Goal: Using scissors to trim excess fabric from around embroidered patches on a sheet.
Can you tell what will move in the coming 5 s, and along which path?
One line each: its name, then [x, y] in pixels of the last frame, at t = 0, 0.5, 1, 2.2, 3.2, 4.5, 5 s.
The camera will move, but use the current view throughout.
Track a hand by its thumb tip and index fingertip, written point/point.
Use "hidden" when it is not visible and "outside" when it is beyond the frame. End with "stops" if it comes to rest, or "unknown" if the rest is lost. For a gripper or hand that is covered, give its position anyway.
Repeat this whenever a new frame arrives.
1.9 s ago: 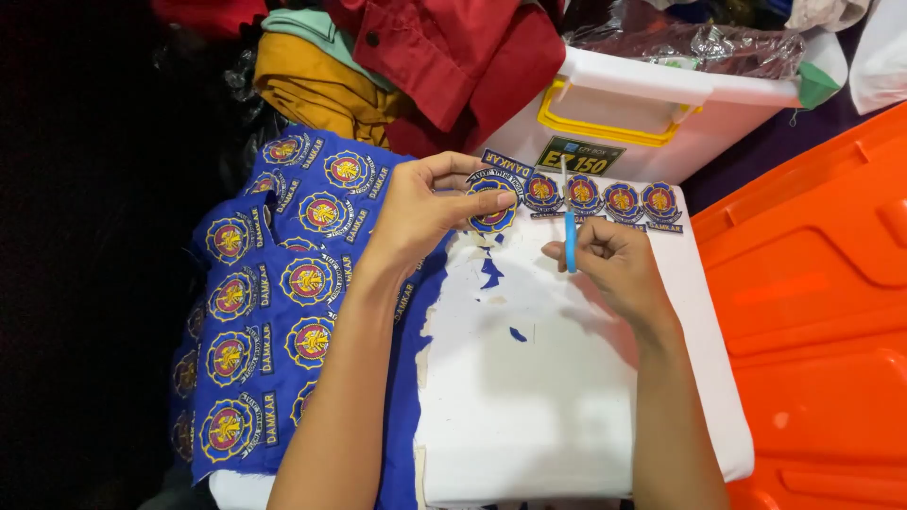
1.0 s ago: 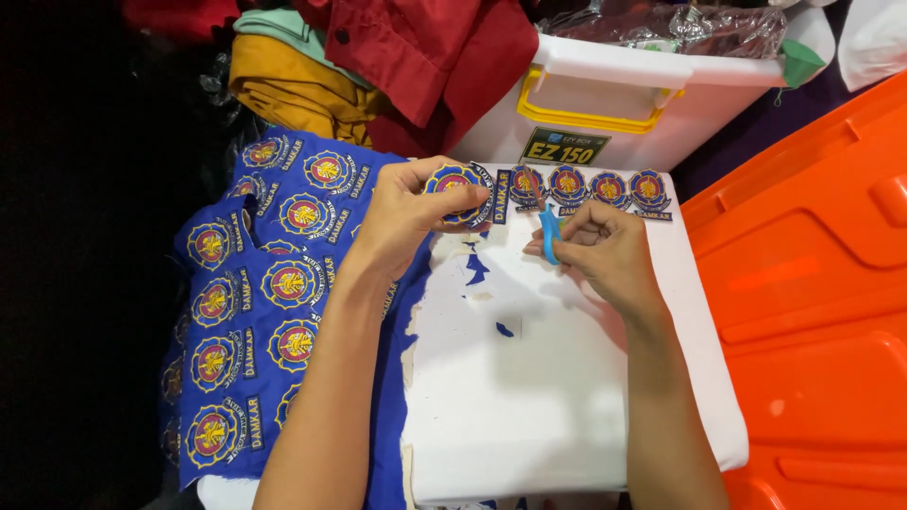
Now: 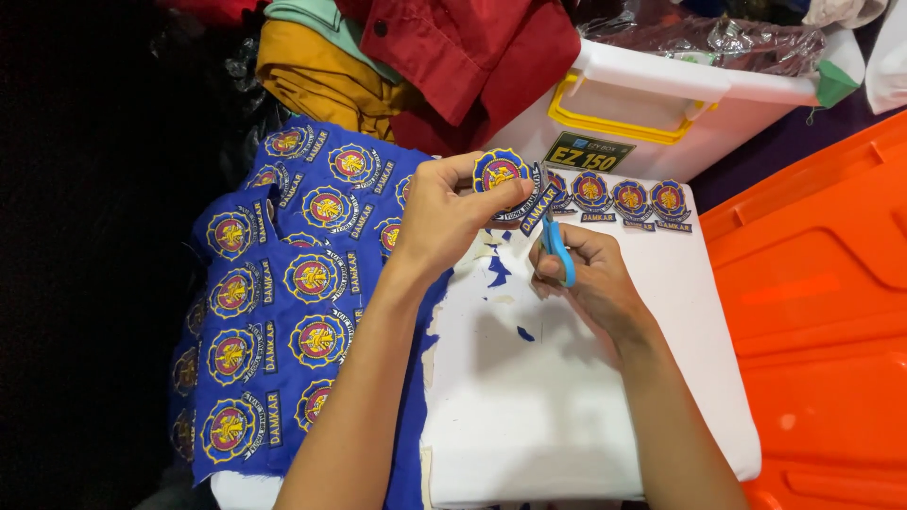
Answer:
blue embroidered DAMKAR patch: [507, 183] [512, 186] [505, 182] [489, 193] [488, 231] stops
small blue-handled scissors: [553, 237] [553, 241] [581, 208] [569, 258] [550, 307] [543, 306] [542, 305]
left hand: [534, 186]/[522, 175] [542, 190]/[526, 183] [531, 185]/[519, 171] [511, 225]/[505, 203] [487, 243]/[469, 246] [499, 257]/[480, 250] [498, 256]/[482, 248]
right hand: [534, 259]/[540, 265] [538, 263]/[543, 273] [560, 229]/[563, 250] [565, 293]/[598, 278] [560, 340]/[596, 327] [548, 344]/[578, 339] [544, 344]/[574, 340]

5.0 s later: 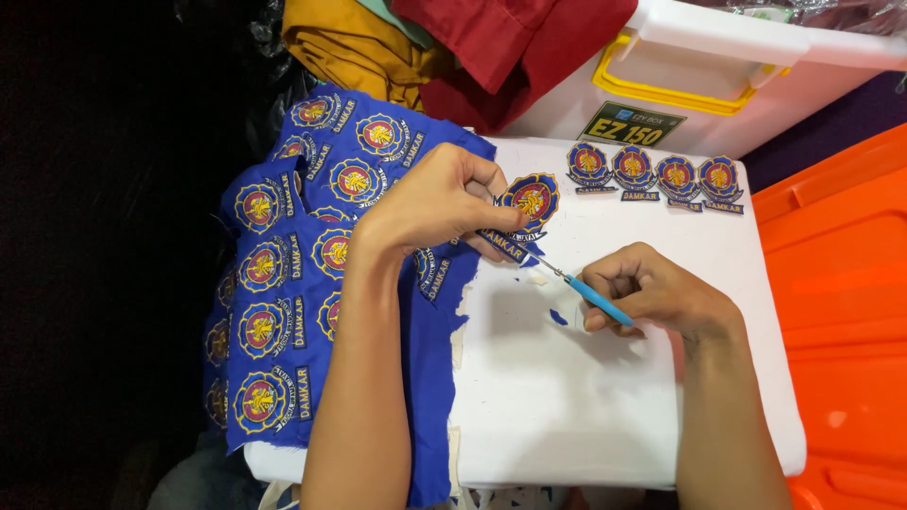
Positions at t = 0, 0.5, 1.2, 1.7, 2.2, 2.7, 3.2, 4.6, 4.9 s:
blue embroidered DAMKAR patch: [524, 210] [525, 210] [532, 215] [529, 211] [522, 221] [523, 235] stops
small blue-handled scissors: [578, 286] [581, 286] [578, 287] [583, 288] [578, 293] [579, 300] stops
left hand: [537, 233]/[519, 225] [537, 232]/[518, 225] [536, 238]/[525, 228] [535, 236]/[524, 226] [531, 242]/[515, 233] [526, 254]/[518, 243] [522, 263]/[520, 250] [508, 254]/[503, 241] [509, 255]/[504, 242]
right hand: [580, 327]/[611, 324] [585, 333]/[615, 326] [586, 328]/[616, 323] [587, 334]/[616, 327] [583, 340]/[616, 330] [583, 347]/[616, 335] stops

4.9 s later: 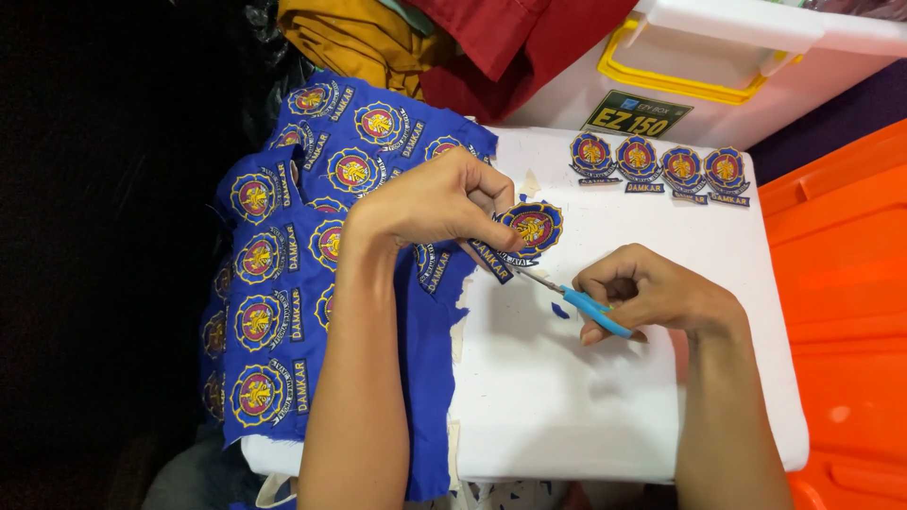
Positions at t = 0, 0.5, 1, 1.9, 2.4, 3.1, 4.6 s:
left hand: [510, 247]/[505, 234] [519, 254]/[515, 239] [523, 257]/[517, 240] [524, 251]/[520, 233] [523, 249]/[518, 232] [524, 250]/[518, 234] [529, 245]/[521, 229]

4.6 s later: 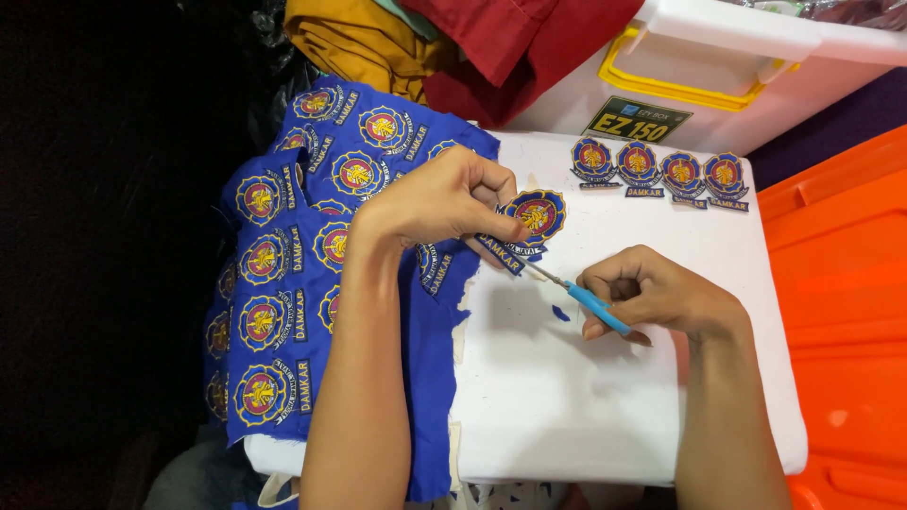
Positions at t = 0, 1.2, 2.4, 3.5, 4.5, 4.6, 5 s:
blue embroidered DAMKAR patch: [529, 222] [528, 219] [543, 170] [594, 179] [590, 151] [594, 151] [598, 141]
small blue-handled scissors: [578, 293] [582, 293] [621, 245] [641, 242] [641, 255] [642, 256] [635, 252]
left hand: [530, 247]/[522, 231] [529, 244]/[520, 229] [539, 193]/[530, 184] [587, 190]/[585, 193] [588, 180]/[585, 162] [577, 169]/[575, 156] [583, 161]/[575, 160]
right hand: [574, 332]/[610, 326] [578, 335]/[613, 329] [612, 284]/[632, 283] [649, 264]/[667, 245] [641, 285]/[659, 275] [643, 284]/[667, 286] [638, 284]/[651, 281]

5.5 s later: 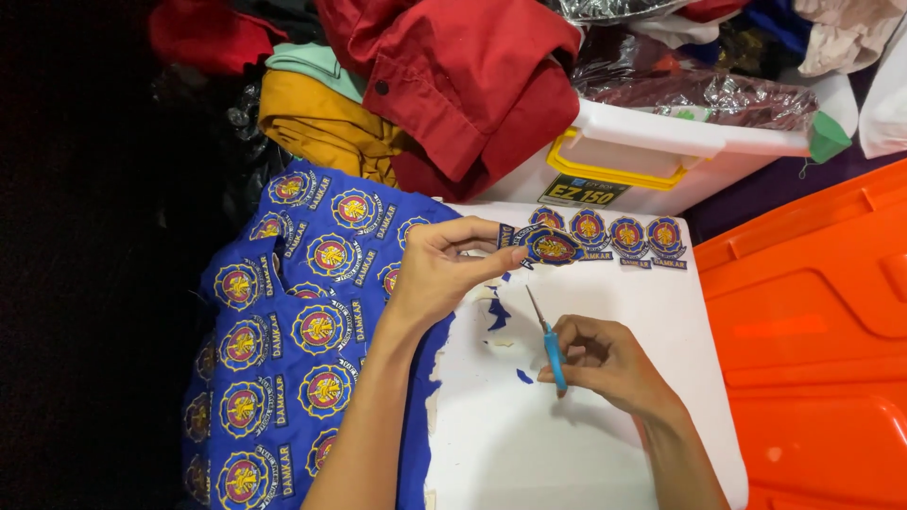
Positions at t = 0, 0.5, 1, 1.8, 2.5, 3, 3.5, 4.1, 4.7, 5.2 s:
blue embroidered DAMKAR patch: [544, 246] [557, 257] [566, 258] stops
small blue-handled scissors: [550, 341] [548, 351] [564, 345] [567, 339] [568, 338] [566, 336] [567, 338] stops
left hand: [524, 254]/[519, 245] [533, 259]/[533, 246] [539, 263]/[538, 251] stops
right hand: [540, 377]/[567, 368] [531, 382]/[565, 373] [550, 376]/[578, 375] [556, 373]/[573, 377] [558, 371]/[576, 376] [556, 372]/[576, 375] [557, 374]/[578, 377] [554, 374]/[580, 378] [557, 374]/[579, 377] [560, 379]/[576, 380]

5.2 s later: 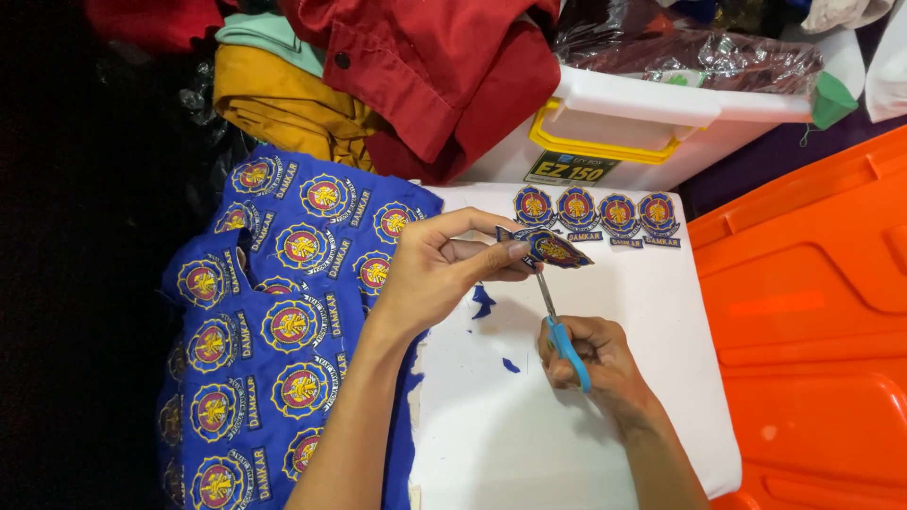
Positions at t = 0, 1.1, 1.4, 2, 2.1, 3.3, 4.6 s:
blue embroidered DAMKAR patch: [548, 249] [547, 249] [547, 249] [547, 248] [547, 248] [543, 247] [519, 247]
small blue-handled scissors: [557, 330] [554, 327] [554, 327] [555, 328] [555, 328] [554, 329] [568, 310]
left hand: [520, 252]/[521, 237] [519, 251]/[522, 239] [520, 252]/[520, 238] [517, 252]/[521, 237] [518, 252]/[520, 237] [518, 249]/[519, 237] [546, 260]/[532, 230]
right hand: [545, 370]/[563, 369] [542, 362]/[566, 367] [543, 363]/[568, 368] [543, 365]/[564, 368] [543, 364]/[564, 367] [542, 363]/[567, 368] [548, 335]/[556, 347]

